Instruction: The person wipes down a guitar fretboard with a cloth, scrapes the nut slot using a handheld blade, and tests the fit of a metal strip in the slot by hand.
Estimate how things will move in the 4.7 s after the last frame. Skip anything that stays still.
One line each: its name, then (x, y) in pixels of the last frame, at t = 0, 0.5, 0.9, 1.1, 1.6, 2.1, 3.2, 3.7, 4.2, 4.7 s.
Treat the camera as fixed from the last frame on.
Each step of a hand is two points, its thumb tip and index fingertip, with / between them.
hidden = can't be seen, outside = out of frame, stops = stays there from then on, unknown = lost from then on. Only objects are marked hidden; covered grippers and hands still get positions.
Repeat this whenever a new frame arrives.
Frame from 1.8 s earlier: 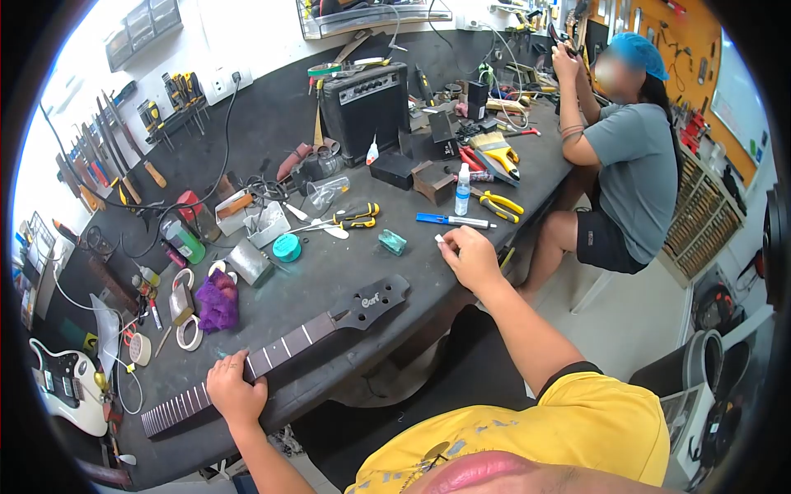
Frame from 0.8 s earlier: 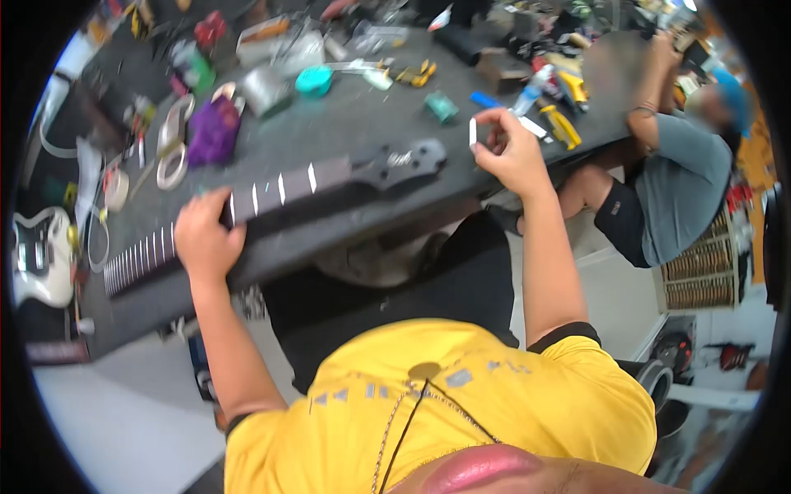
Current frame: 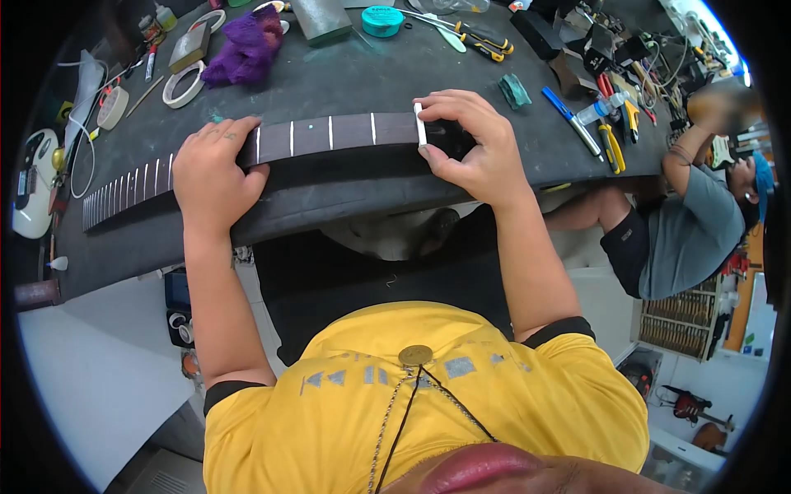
black guitar neck: (266, 144) (279, 137) (270, 137) (269, 132) (271, 134) (280, 134) hidden hidden (256, 145) (295, 143)
small white guitar nut: (420, 125) (428, 131) (430, 130) (431, 128) (428, 134) (428, 130) (672, 252) (582, 224) (573, 138) (453, 36)
right hand: (428, 149)/(426, 114) (432, 149)/(432, 118) (427, 145)/(439, 105) (428, 146)/(443, 100) (429, 146)/(433, 119) (426, 148)/(431, 120) (659, 271)/(682, 235) (568, 230)/(577, 208) (548, 133)/(556, 120) (448, 52)/(453, 26)

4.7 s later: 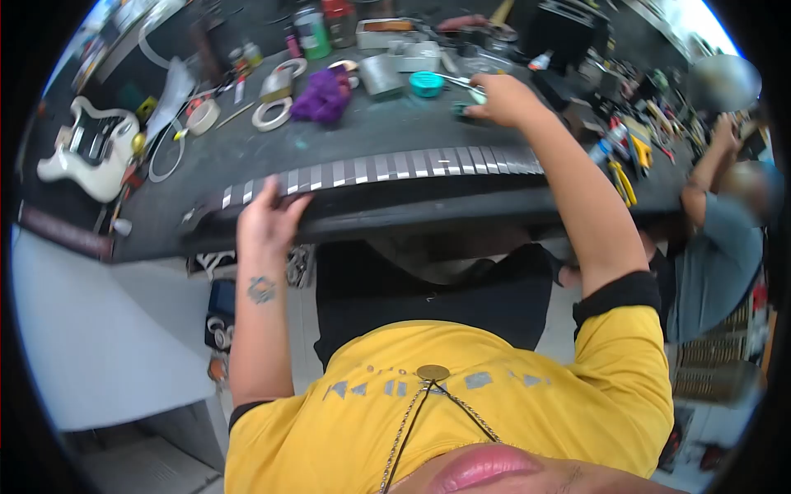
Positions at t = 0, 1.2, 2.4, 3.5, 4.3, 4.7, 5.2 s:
black guitar neck: (358, 170) (298, 183) (386, 158) (381, 170) (341, 178) (335, 177) (340, 158)
small white guitar nut: (477, 95) (216, 196) (217, 157) (231, 165) stops
left hand: (269, 178)/(282, 176) (222, 214)/(206, 201) (226, 169)/(211, 156) unknown
right hand: (474, 108)/(478, 88) (308, 200)/(302, 173) (313, 201)/(307, 172) (316, 204)/(308, 182) (316, 198)/(306, 180) (316, 195)/(303, 171) (305, 181)/(297, 150)

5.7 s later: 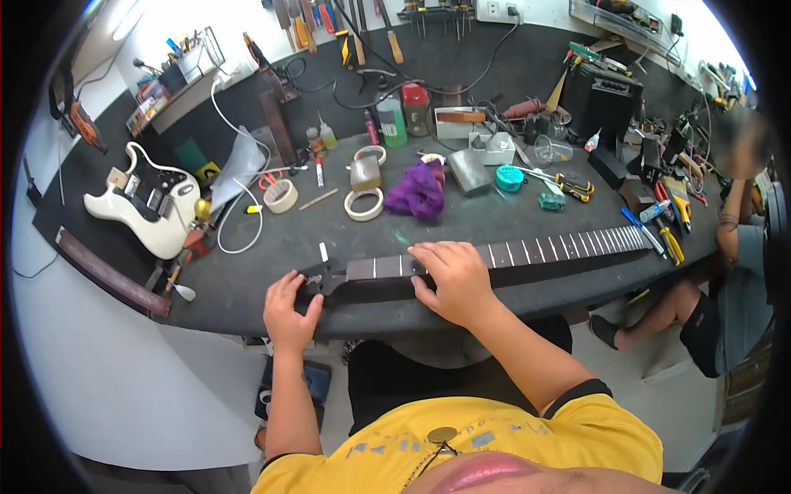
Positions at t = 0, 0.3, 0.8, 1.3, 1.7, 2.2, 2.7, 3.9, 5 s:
black guitar neck: (484, 257) (486, 256) (486, 255) (486, 256) (486, 254) (490, 256) (491, 256) (494, 237) (463, 237)
left hand: (318, 299)/(301, 278) (292, 307)/(276, 294) outside outside outside (374, 244)/(365, 241) (390, 195)/(374, 200) (386, 265)/(401, 224) (196, 394)/(184, 377)
right hand: (418, 279)/(416, 257) (420, 280)/(419, 261) (419, 281)/(420, 261) (419, 280)/(419, 262) (419, 281)/(420, 261) (418, 281)/(418, 261) (418, 276)/(416, 249) (421, 251)/(427, 229) (694, 253)/(704, 248)

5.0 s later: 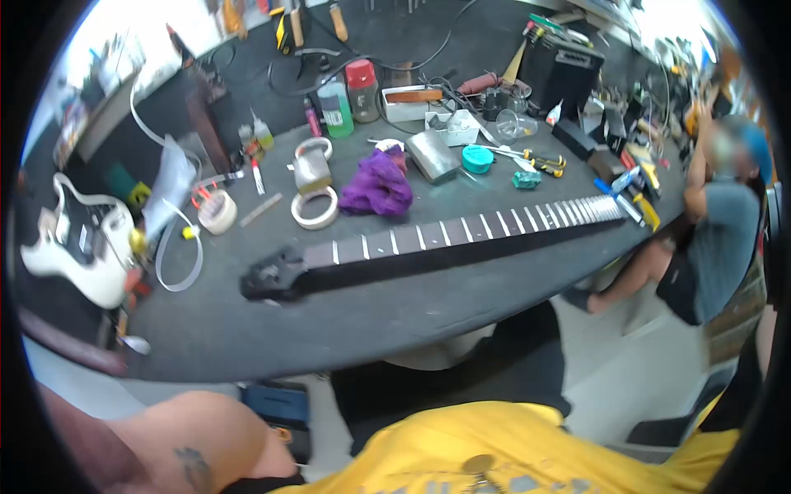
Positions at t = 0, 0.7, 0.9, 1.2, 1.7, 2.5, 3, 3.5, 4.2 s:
right hand: (690, 226)/(697, 219) (671, 214)/(675, 204) (622, 242)/(620, 214) (472, 284)/(470, 269) (430, 354)/(414, 301) (425, 348)/(415, 295) (422, 349)/(424, 285) (424, 335)/(428, 278) (421, 336)/(438, 266)

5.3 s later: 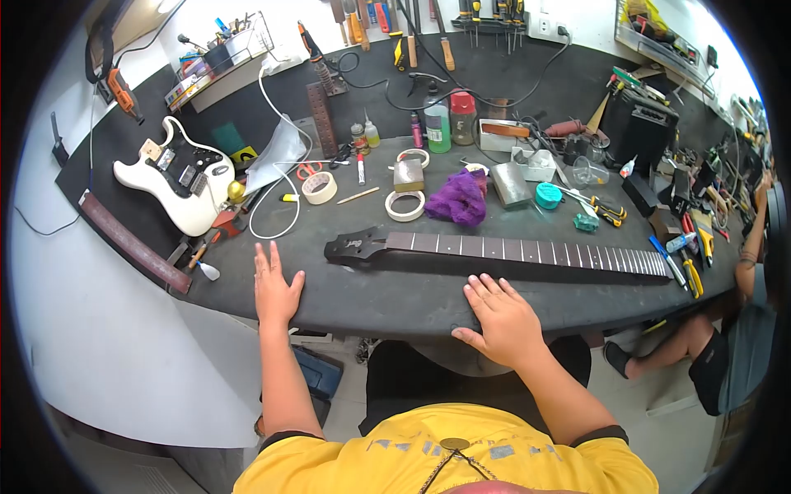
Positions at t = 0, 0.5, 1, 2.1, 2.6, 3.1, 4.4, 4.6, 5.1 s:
small wooden-handled file: hidden hidden hidden hidden hidden hidden (356, 3) outside (346, 268)
left hand: (299, 272)/(270, 243) (300, 274)/(268, 245) (301, 275)/(278, 256) (284, 271)/(247, 251) (287, 273)/(279, 266) (283, 276)/(271, 267) (279, 279)/(273, 274) (278, 279)/(273, 274) (339, 290)/(344, 273)
right hand: (457, 334)/(471, 285) (460, 334)/(472, 292) (453, 343)/(469, 293) (460, 327)/(482, 276) (465, 324)/(474, 300) (513, 116)/(518, 126) (350, 29)/(360, 18) (343, 22)/(349, 12) (361, 334)/(355, 309)

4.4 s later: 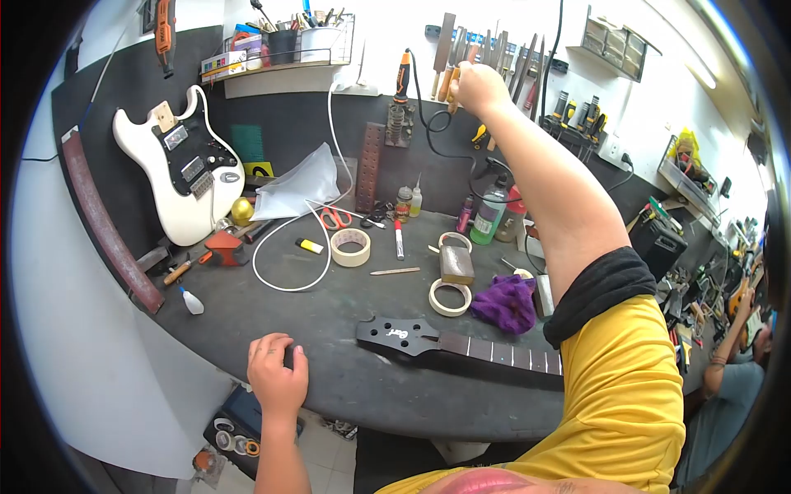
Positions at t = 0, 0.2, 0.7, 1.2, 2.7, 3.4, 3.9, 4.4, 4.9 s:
black guitar neck: (541, 362) (541, 362) (541, 362) (542, 357) (526, 356) stops
small wooden-handled file: (470, 59) (476, 52) (418, 376) (427, 376) (440, 362) (443, 339) (440, 355) (442, 355) (445, 339)
left hand: (296, 352)/(289, 343) (295, 351)/(288, 344) (404, 399)/(404, 375) (418, 406)/(415, 377) (433, 389)/(430, 370) (435, 365)/(436, 345) (435, 382)/(433, 364) (437, 382)/(436, 364) (436, 366)/(437, 348)
right hand: (452, 85)/(464, 77) (462, 77)/(472, 69) (420, 445)/(428, 425) (450, 359)/(462, 330) (449, 354)/(465, 340) (447, 355)/(461, 332) (449, 356)/(456, 322) (447, 353)/(463, 337) (449, 355)/(466, 341)

